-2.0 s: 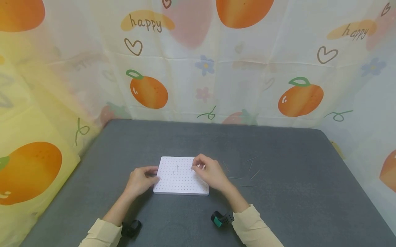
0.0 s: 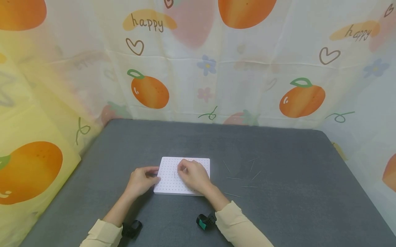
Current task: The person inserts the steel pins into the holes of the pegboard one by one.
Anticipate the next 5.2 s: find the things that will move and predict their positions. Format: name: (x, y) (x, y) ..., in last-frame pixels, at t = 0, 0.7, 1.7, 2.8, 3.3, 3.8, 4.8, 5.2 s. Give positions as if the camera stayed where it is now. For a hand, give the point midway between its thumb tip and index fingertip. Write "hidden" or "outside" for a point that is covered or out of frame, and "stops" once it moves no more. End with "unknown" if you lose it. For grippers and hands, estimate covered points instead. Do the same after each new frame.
right hand: (177, 170) (179, 172) (201, 168) (236, 163) (247, 164) (252, 168) (251, 174) (252, 175)

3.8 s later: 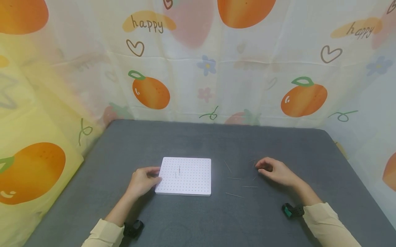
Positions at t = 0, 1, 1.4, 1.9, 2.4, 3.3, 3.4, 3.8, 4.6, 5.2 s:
thin steel pin: (256, 176) (256, 176) (256, 175) (257, 174) (257, 173) (256, 166) (255, 165) (250, 163) (240, 161) (234, 160)
right hand: (253, 169) (252, 175) (253, 175) (253, 176) (253, 174) (252, 166) (251, 166) (245, 163) (236, 160) (231, 159)

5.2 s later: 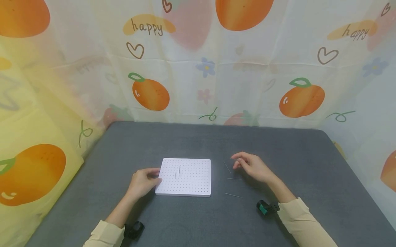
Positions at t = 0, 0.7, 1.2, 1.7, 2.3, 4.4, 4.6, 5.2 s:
thin steel pin: (233, 161) (228, 162) (220, 163) (211, 162) (193, 167) (185, 170) stops
right hand: (230, 159) (228, 160) (219, 162) (208, 161) (192, 164) (183, 169) (182, 169) (187, 169)

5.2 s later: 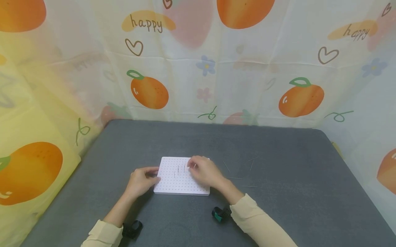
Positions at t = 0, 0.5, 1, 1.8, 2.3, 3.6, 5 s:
right hand: (186, 168) (200, 163) (217, 161) (235, 170) (242, 179) (243, 187) (244, 184)

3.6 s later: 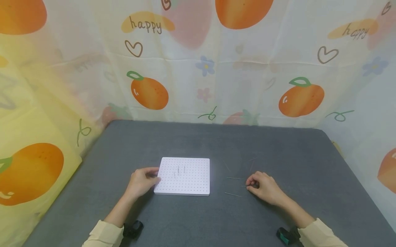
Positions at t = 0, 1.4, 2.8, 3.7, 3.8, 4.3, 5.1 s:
thin steel pin: (247, 186) (247, 184) (228, 172) (203, 172) (201, 172) (193, 173) (184, 173)
right hand: (243, 187) (244, 184) (225, 171) (201, 170) (200, 170) (191, 170) (183, 172)

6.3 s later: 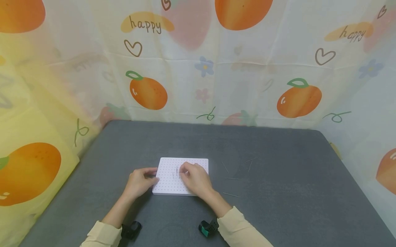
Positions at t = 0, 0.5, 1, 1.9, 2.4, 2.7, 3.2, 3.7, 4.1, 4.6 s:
right hand: (179, 172) (178, 173) (179, 174) (197, 171) (211, 168) (219, 169) (226, 172) (229, 175) (229, 178) (228, 179)

